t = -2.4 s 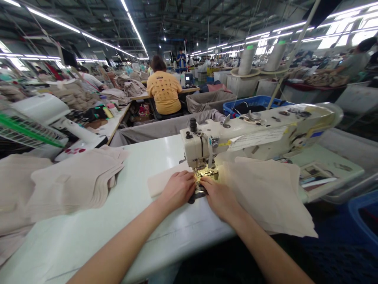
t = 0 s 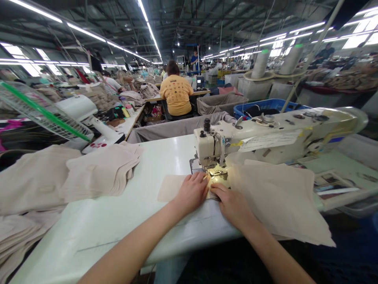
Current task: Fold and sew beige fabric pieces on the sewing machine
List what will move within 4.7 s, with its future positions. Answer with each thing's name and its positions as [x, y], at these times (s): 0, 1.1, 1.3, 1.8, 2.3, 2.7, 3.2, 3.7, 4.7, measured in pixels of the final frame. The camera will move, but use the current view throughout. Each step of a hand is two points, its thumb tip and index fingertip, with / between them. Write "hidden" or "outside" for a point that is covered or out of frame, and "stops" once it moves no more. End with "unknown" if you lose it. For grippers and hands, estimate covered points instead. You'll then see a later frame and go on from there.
beige fabric piece: [180, 186] [183, 180] [181, 172] [182, 169] [181, 168] [179, 179] [209, 215] [205, 196] [207, 187]
small dark thread snips: hidden [215, 200] [215, 199] [213, 197] [213, 197] [214, 197] [218, 209] [214, 191] [222, 195]
left hand: [207, 188]/[210, 181] [209, 195]/[210, 195] [207, 185]/[206, 188] [205, 181]/[209, 179] [204, 181]/[208, 177] [201, 185]/[202, 183] [205, 201]/[209, 198] [203, 183]/[205, 184] [205, 197]/[212, 189]
right hand: [223, 198]/[209, 192] [223, 200]/[209, 190] [218, 190]/[207, 183] [220, 197]/[208, 186] [220, 197]/[208, 186] [219, 197]/[208, 188] [220, 206]/[211, 199] [218, 192]/[209, 187] [227, 199]/[219, 192]

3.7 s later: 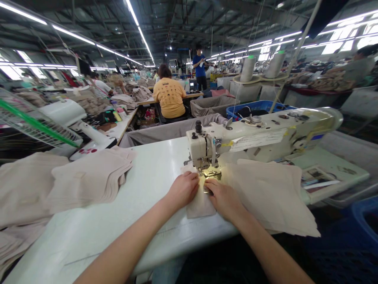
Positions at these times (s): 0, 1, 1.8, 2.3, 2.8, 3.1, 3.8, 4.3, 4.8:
beige fabric piece: [200, 197] [201, 188] [202, 188] [185, 186] hidden hidden hidden hidden hidden
beige fabric piece: [266, 196] [266, 196] [266, 196] [266, 196] [260, 193] [260, 193] [208, 207] [194, 195] [193, 199]
small dark thread snips: [209, 192] [216, 196] [216, 195] [217, 199] [252, 214] [250, 212] [233, 236] [226, 194] [220, 198]
left hand: [198, 185]/[199, 186] [200, 198]/[206, 190] [202, 202]/[204, 188] [185, 213]/[191, 205] [184, 180]/[188, 172] [184, 185]/[188, 179] [179, 221]/[191, 214] [172, 194]/[174, 200] [169, 199]/[167, 210]
right hand: [212, 192]/[204, 188] [222, 199]/[214, 193] [220, 198]/[214, 193] [220, 201]/[214, 196] [247, 213]/[243, 206] [253, 213]/[243, 209] [222, 268]/[213, 219] [214, 192]/[222, 189] [211, 196]/[210, 198]

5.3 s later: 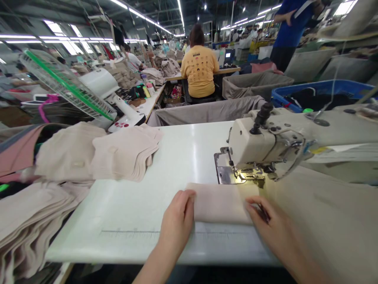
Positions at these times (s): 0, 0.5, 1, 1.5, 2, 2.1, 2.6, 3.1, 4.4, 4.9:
beige fabric piece: [220, 203] [220, 205] [221, 205] [220, 204] [219, 202] [219, 202] [220, 201] [222, 186] [225, 175] [226, 167]
small dark thread snips: [262, 211] [263, 214] [264, 214] [262, 213] [263, 209] [263, 208] [256, 207] [246, 209] [241, 207] [243, 211]
left hand: [191, 199]/[195, 193] [191, 201]/[198, 195] [191, 201]/[198, 195] [191, 199]/[198, 194] [194, 196]/[199, 194] [195, 197]/[199, 194] [195, 197]/[197, 193] [215, 175]/[209, 171] [230, 165]/[234, 159] [229, 181]/[230, 181]
right hand: [247, 206]/[246, 205] [247, 207]/[249, 207] [247, 205]/[248, 206] [247, 204]/[247, 203] [250, 202]/[245, 199] [249, 201]/[245, 199] [250, 201]/[245, 199] [246, 207]/[242, 203] [240, 205]/[237, 199] [243, 207]/[237, 196]

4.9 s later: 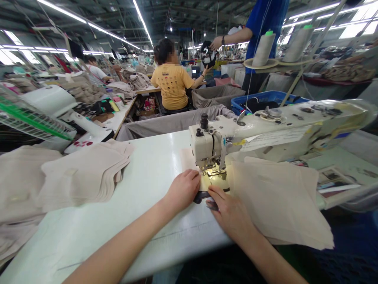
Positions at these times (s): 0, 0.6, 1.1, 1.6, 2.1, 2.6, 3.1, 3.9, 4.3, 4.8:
beige fabric piece: [195, 170] [193, 171] [192, 169] [191, 159] [188, 158] [188, 157] [178, 188] [176, 184] [175, 174] [174, 173]
small dark thread snips: [212, 205] [217, 199] [213, 202] [208, 187] [210, 196] [210, 196] [214, 204] [210, 195] [209, 189] [209, 199]
left hand: [199, 182]/[200, 182] [200, 194]/[202, 191] [202, 198]/[205, 194] [197, 182]/[202, 180] [196, 181]/[204, 176] [196, 180]/[204, 175] [203, 211]/[205, 204] [204, 198]/[208, 192] [200, 181]/[205, 176] [200, 183]/[206, 176]
right hand: [212, 201]/[207, 193] [215, 196]/[211, 190] [215, 200]/[208, 194] [210, 189]/[205, 181] [210, 195]/[207, 187] [210, 195]/[206, 187] [214, 202]/[207, 193] [213, 196]/[206, 190] [209, 190]/[204, 183] [210, 199]/[205, 192]

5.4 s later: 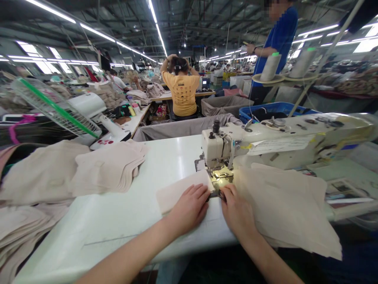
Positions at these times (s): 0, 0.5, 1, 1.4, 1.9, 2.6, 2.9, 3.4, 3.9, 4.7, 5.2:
beige fabric piece: [183, 189] [195, 194] [196, 194] [195, 194] [194, 195] [195, 195] [195, 195] [183, 193] [185, 188] [186, 186] [187, 185]
small dark thread snips: [222, 196] [230, 205] [226, 201] [222, 190] [221, 190] [222, 191] [225, 201] [222, 213] [222, 206] stops
left hand: [207, 204]/[213, 193] [182, 183]/[179, 183] [179, 188]/[176, 189] [180, 189]/[176, 191] [180, 190]/[175, 191] [181, 190]/[175, 192] [180, 190]/[175, 192] [201, 199]/[206, 191] [214, 191]/[215, 181] [214, 190]/[216, 180] [214, 195]/[216, 188]
right hand: [224, 196]/[219, 192] [231, 207]/[218, 192] [225, 204]/[216, 191] [217, 197]/[215, 181] [216, 197]/[214, 181] [216, 201]/[213, 180] [220, 204]/[215, 188] [231, 214]/[213, 207] [230, 206]/[215, 201] [230, 204]/[215, 199] [231, 205]/[214, 195]

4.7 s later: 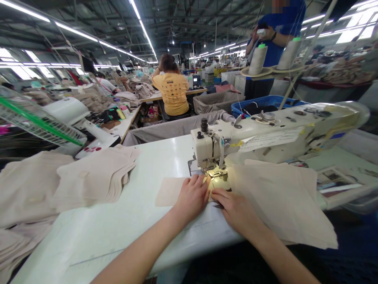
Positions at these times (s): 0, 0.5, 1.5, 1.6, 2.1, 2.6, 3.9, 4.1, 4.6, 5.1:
beige fabric piece: [180, 190] [181, 189] [179, 171] [179, 171] [179, 170] [202, 219] [205, 198] [205, 198] [206, 196] [207, 194]
left hand: [209, 192]/[210, 181] [209, 197]/[210, 189] [203, 183]/[207, 178] [203, 184]/[207, 177] [203, 184]/[208, 178] [207, 197]/[208, 195] [203, 191]/[209, 184] stops
right hand: [226, 204]/[210, 201] [226, 205]/[209, 197] [218, 197]/[206, 189] [218, 201]/[207, 190] [217, 201]/[207, 192] [218, 203]/[209, 194] [223, 200]/[216, 198] [224, 207]/[218, 203] [224, 208]/[217, 203] [227, 207]/[218, 195]

